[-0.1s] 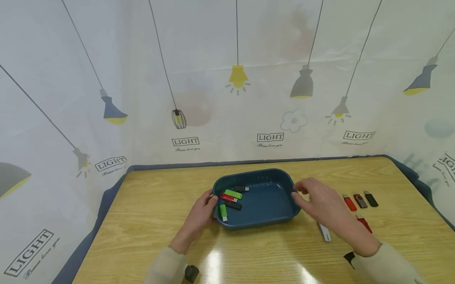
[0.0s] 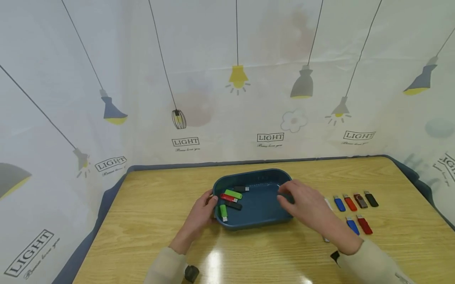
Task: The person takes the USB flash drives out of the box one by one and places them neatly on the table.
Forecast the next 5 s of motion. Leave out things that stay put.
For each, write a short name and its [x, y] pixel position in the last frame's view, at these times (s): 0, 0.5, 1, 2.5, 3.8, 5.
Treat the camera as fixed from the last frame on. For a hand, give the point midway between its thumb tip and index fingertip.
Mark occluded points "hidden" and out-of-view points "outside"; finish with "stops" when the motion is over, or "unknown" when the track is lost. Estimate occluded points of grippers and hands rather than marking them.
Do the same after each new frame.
black USB flash drive: [233, 205] [233, 205] hidden [233, 205] [274, 191] [346, 199]
right hand: [277, 194] [237, 201] [229, 201] [235, 204] [269, 191] [339, 198]

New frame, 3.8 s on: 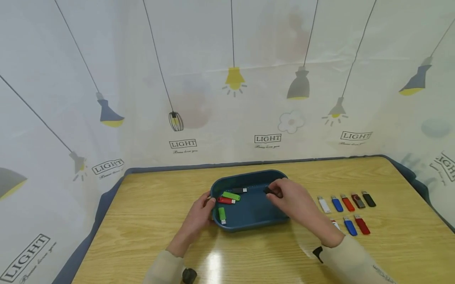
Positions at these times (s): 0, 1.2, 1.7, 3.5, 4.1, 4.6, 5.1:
black USB flash drive: [271, 192] [343, 200] [368, 218] [372, 222] stops
green USB flash drive: [222, 215] [222, 215] [222, 215] [222, 215] [222, 215] [222, 213] [234, 212]
right hand: [267, 192] [336, 199] [357, 206] unknown

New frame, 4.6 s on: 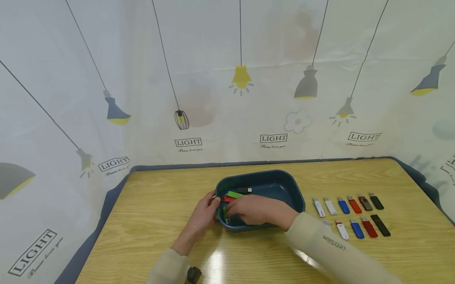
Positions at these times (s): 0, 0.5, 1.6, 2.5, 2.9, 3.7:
green USB flash drive: [227, 213] [239, 212] [238, 212] [273, 201] [303, 199] [348, 206]
right hand: [232, 213] [239, 212] [237, 210] [268, 201] [296, 199] [341, 204]

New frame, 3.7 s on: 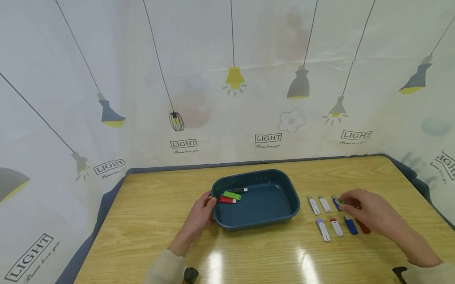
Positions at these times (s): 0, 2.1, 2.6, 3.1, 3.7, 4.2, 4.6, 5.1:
green USB flash drive: [341, 203] hidden hidden [385, 219] stops

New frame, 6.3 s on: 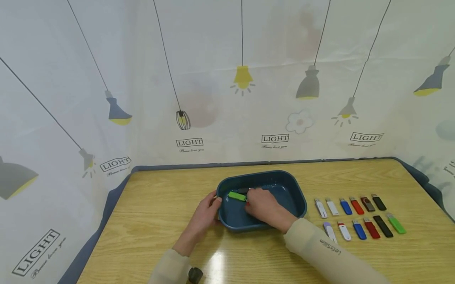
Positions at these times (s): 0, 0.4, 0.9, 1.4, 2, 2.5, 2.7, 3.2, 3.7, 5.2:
bright red USB flash drive: hidden [249, 201] [254, 199] [277, 197] [314, 209] [339, 247] [341, 257] [342, 258] [346, 269] [346, 269]
right hand: [249, 202] [252, 202] [255, 199] [273, 196] [308, 208] [330, 243] [332, 253] [334, 256] [321, 234] [231, 197]

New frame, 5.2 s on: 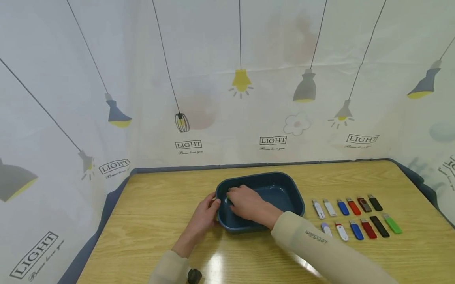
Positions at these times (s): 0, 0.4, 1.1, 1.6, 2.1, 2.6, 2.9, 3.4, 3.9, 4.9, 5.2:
green USB flash drive: hidden [232, 206] [233, 205] [235, 203] [239, 197] [259, 192] [283, 193] [318, 210] [339, 229] [352, 256] [352, 256]
right hand: [229, 199] [233, 204] [234, 200] [235, 198] [238, 196] [258, 191] [280, 194] [313, 210] [332, 227] [341, 245] [341, 246]

